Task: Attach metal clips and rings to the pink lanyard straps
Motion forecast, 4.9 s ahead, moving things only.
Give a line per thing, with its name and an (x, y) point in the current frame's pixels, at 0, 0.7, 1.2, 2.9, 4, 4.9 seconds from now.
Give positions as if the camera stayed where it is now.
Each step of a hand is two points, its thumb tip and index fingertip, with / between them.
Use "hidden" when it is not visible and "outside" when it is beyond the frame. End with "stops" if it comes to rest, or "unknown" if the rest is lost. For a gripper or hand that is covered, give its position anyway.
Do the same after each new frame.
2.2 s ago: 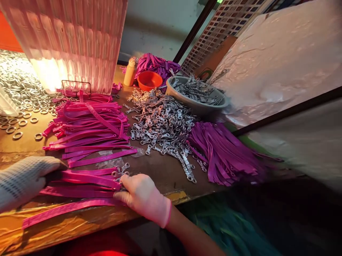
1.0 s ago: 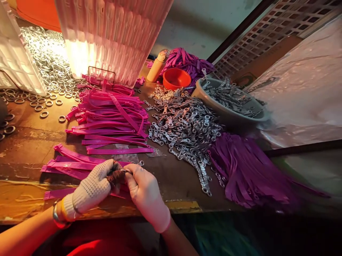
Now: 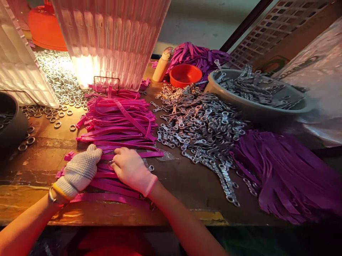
pink lanyard strap: (110, 156) (110, 163) (127, 169) (117, 166) hidden hidden
metal clip: (113, 164) (120, 165) (130, 168) hidden hidden hidden
metal clip: hidden hidden hidden (154, 151) (150, 159) (134, 179)
metal ring: (111, 164) (117, 166) (127, 168) hidden hidden hidden
metal ring: hidden hidden hidden hidden (123, 185) (131, 181)
left hand: (94, 160)/(103, 159) (98, 147)/(102, 154) (126, 163)/(122, 169) unknown
right hand: (110, 164)/(114, 165) (119, 167)/(112, 161) (134, 172)/(125, 167) (156, 154)/(161, 155) (155, 166)/(150, 158) (136, 186)/(134, 191)

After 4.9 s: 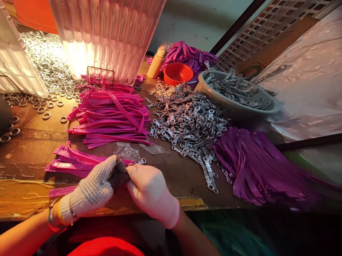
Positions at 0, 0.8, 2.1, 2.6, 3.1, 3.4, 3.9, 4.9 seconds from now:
pink lanyard strap: hidden (118, 140) (100, 143) (100, 143) (106, 159) (112, 165) hidden hidden
metal clip: (127, 171) (159, 164) (126, 166) (125, 172) (137, 169) hidden hidden hidden
metal clip: hidden hidden hidden hidden hidden (165, 133) (138, 150) (125, 167)
metal ring: (125, 171) (160, 158) (122, 164) (122, 171) (134, 166) (133, 163) hidden hidden
metal ring: hidden hidden hidden hidden hidden hidden (106, 168) (122, 167)
left hand: (127, 173)/(121, 176) (149, 141)/(145, 142) (117, 174)/(118, 177) (118, 173)/(119, 180) (76, 155)/(85, 149) (105, 143)/(114, 151) (112, 160)/(109, 160) (125, 166)/(127, 162)
right hand: (129, 176)/(127, 182) (157, 163)/(150, 159) (127, 165)/(124, 161) (125, 174)/(126, 172) (128, 175)/(139, 174) (166, 136)/(165, 133) (142, 152)/(137, 147) (127, 170)/(129, 180)

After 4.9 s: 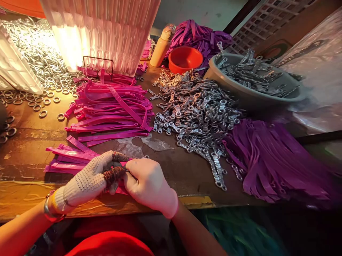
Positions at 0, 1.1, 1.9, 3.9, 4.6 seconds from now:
pink lanyard strap: (115, 133) (121, 127) (104, 143) hidden hidden
metal clip: (126, 168) (156, 141) (132, 171) hidden hidden
metal clip: hidden hidden hidden (175, 120) (118, 162)
metal ring: (123, 168) (155, 138) (129, 170) hidden hidden
left hand: (125, 168)/(128, 162) (145, 129)/(149, 131) (119, 177)/(120, 180) (101, 150)/(106, 141) (120, 167)/(119, 152)
right hand: (128, 171)/(131, 182) (157, 143)/(151, 136) (135, 172)/(130, 169) (174, 127)/(174, 125) (128, 172)/(116, 163)

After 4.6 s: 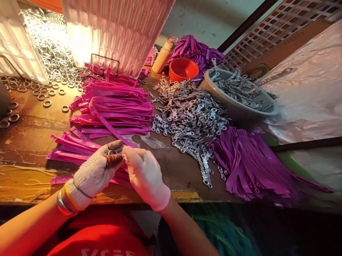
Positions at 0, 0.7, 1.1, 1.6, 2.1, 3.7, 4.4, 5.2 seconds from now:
pink lanyard strap: (104, 122) (104, 122) (104, 122) (103, 120) (100, 125) (102, 138) hidden hidden
metal clip: (122, 151) (130, 163) (135, 160) (152, 151) (143, 155) (127, 163) hidden hidden
metal clip: hidden hidden hidden hidden hidden hidden (178, 134) (139, 151)
metal ring: (112, 153) (126, 163) (132, 159) (150, 148) (140, 153) (125, 163) hidden hidden
left hand: (124, 155)/(123, 143) (132, 160)/(127, 151) (129, 165)/(130, 158) (139, 148)/(140, 148) (134, 147)/(137, 147) (114, 167)/(120, 169) unknown
right hand: (131, 161)/(121, 151) (131, 166)/(124, 161) (133, 162)/(127, 166) (150, 152)/(145, 154) (147, 158)/(140, 150) (126, 168)/(129, 167) (175, 136)/(184, 136) (146, 152)/(141, 146)

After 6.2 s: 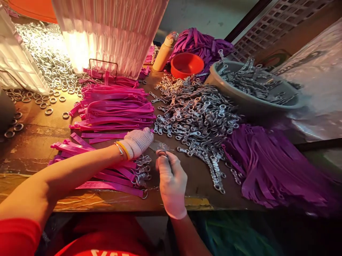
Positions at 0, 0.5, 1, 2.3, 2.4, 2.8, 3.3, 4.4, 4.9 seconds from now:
pink lanyard strap: (113, 135) (93, 141) (93, 142) (108, 152) (112, 152) hidden hidden hidden hidden
metal clip: (164, 154) (130, 157) (127, 156) (142, 161) hidden hidden hidden hidden hidden
metal clip: hidden hidden (184, 149) (184, 149) (180, 148) (170, 149) (105, 162) (124, 165) (114, 153)
metal ring: (161, 153) (128, 157) (124, 155) (133, 162) hidden hidden hidden hidden hidden
metal ring: hidden hidden hidden hidden hidden (103, 158) (104, 160) (120, 166) (103, 156)
left hand: (148, 138)/(146, 137) (123, 151)/(118, 159) (118, 162)/(118, 168) unknown
right hand: (164, 155)/(159, 152) (133, 160)/(127, 153) (135, 159)/(128, 152) (139, 164)/(145, 158) (179, 152)/(177, 147) (174, 151)/(170, 150) (112, 168)/(103, 159) (127, 168)/(128, 181) (106, 159)/(110, 159)

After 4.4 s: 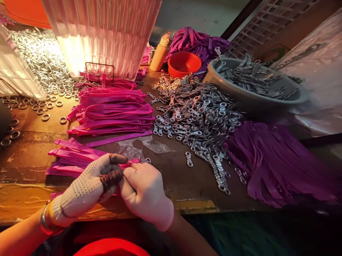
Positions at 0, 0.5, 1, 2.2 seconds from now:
pink lanyard strap: (120, 139) (120, 139) (128, 132) (104, 157)
metal clip: (122, 173) (113, 159) (134, 161) (154, 174)
metal ring: (120, 173) (102, 162) (123, 162) (141, 164)
left hand: (124, 171)/(125, 163) (100, 147)/(107, 141) (113, 150)/(121, 141) (140, 169)/(132, 178)
right hand: (126, 175)/(128, 188) (105, 165)/(109, 164) (126, 167)/(127, 167) (153, 169)/(145, 161)

